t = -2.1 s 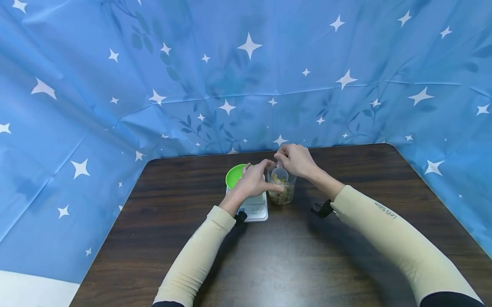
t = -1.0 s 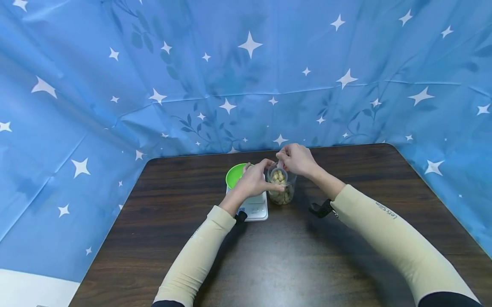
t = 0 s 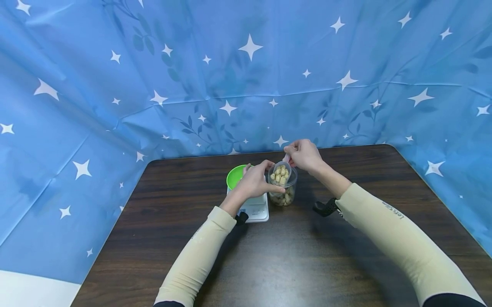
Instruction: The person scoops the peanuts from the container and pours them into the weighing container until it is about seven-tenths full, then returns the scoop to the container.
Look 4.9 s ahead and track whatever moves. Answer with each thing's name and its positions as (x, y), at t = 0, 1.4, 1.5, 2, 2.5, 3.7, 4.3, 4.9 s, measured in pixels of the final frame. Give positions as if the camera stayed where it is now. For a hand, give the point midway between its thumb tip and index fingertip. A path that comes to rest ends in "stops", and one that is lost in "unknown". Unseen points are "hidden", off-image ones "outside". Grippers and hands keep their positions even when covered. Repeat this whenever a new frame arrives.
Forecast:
translucent plastic scoop: (282, 171) (285, 164) (286, 164) (283, 167) (285, 165) (286, 156) (271, 156) (261, 160)
left hand: (284, 178) (284, 178) (284, 178) (284, 178) (284, 179) (273, 172) (249, 176) (245, 180)
right hand: (289, 151) (299, 141) (300, 140) (297, 145) (303, 144) (308, 138) (292, 137) (277, 139)

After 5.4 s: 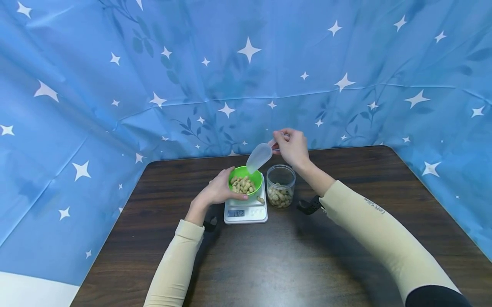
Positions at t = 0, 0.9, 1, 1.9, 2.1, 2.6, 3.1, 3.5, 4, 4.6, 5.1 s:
translucent plastic scoop: (260, 157) (280, 153) (282, 154) (280, 173) (277, 174) (275, 175) (278, 176) (279, 177) (280, 173) (283, 167) (286, 164)
left hand: (244, 181) (252, 174) (257, 173) (281, 177) stops
right hand: (278, 132) (296, 128) (297, 129) (279, 158) (278, 164) (277, 163) (280, 157) (282, 157) (289, 151) (299, 144) (305, 144)

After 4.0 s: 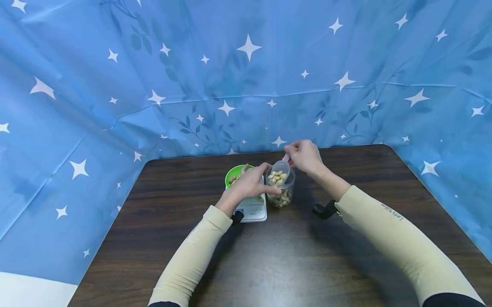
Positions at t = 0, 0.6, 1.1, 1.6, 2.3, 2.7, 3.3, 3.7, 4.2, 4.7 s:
translucent plastic scoop: (280, 172) (283, 166) (285, 163) (288, 161) (283, 159) (273, 156) (261, 157) (258, 159) (267, 154) (284, 159)
left hand: (281, 179) (280, 179) (281, 179) (281, 179) (266, 173) (250, 174) (241, 180) stops
right hand: (289, 150) (298, 143) (305, 143) (307, 144) (303, 140) (295, 138) (281, 140) (272, 138) (282, 130) (301, 135)

